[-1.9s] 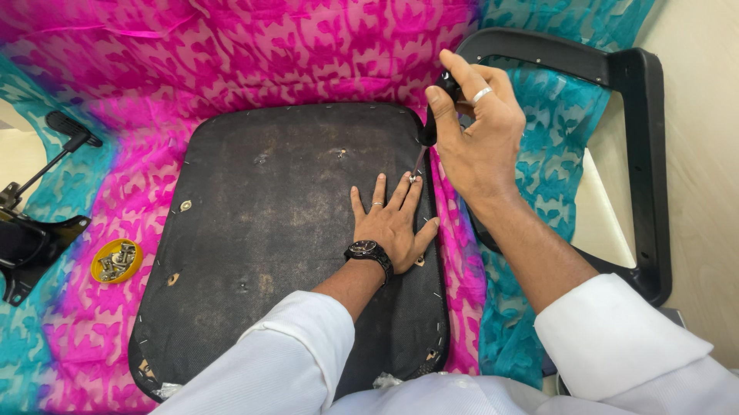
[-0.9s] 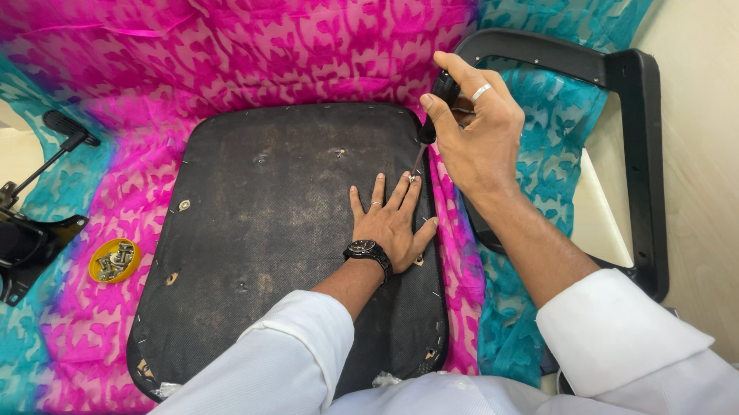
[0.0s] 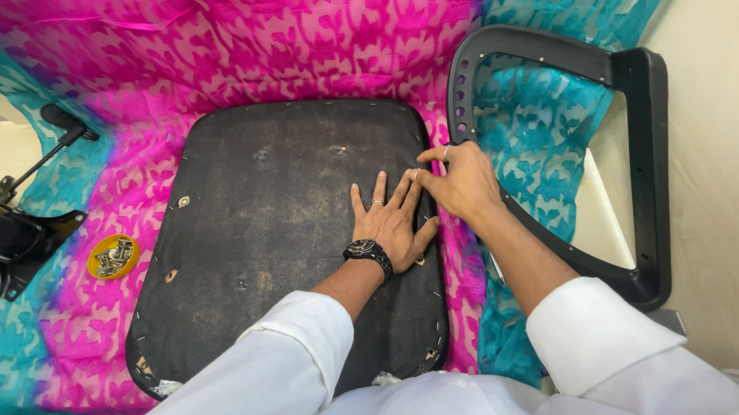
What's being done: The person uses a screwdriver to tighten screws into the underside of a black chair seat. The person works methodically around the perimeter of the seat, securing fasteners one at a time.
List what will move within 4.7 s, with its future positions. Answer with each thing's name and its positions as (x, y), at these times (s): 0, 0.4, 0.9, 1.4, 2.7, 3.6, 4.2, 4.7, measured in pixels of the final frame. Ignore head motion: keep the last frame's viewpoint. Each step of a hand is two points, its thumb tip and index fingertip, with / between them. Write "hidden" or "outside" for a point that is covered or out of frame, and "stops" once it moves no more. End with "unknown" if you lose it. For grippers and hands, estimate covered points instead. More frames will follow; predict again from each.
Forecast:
black-handled screwdriver: (450, 165) (441, 158) (434, 155) stops
right hand: (417, 175)/(425, 160) (414, 179)/(419, 170) (412, 179)/(413, 172) (410, 181)/(411, 171) (407, 180)/(416, 174) stops

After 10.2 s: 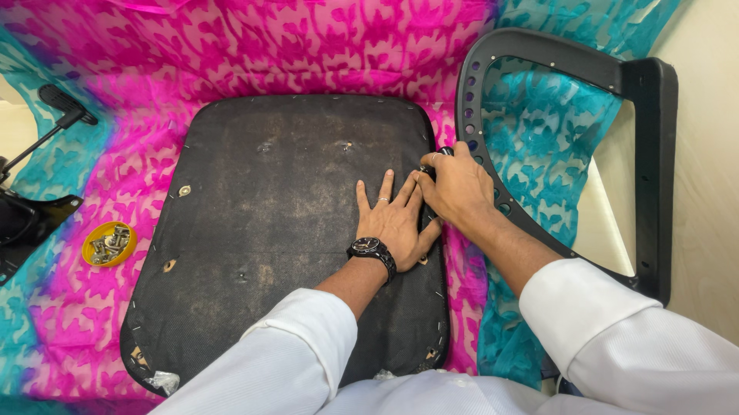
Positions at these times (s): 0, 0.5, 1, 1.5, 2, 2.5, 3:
black-handled screwdriver: (446, 152) (445, 151) (444, 152) (448, 151) (454, 173) (457, 174) (468, 174)
small silver screw: hidden hidden hidden (417, 179) (419, 178) (421, 178) (433, 175)
left hand: (441, 222)/(419, 176) (441, 221)/(420, 175) (441, 223)/(419, 178) (434, 220)/(418, 182) (422, 193)/(409, 170) (423, 184)/(415, 176) (440, 177)/(410, 171)
right hand: (419, 176)/(426, 161) (416, 169)/(425, 166) (414, 176)/(422, 170) (417, 176)/(426, 169) (424, 174)/(432, 169) (427, 180)/(434, 173) (437, 175)/(447, 171)

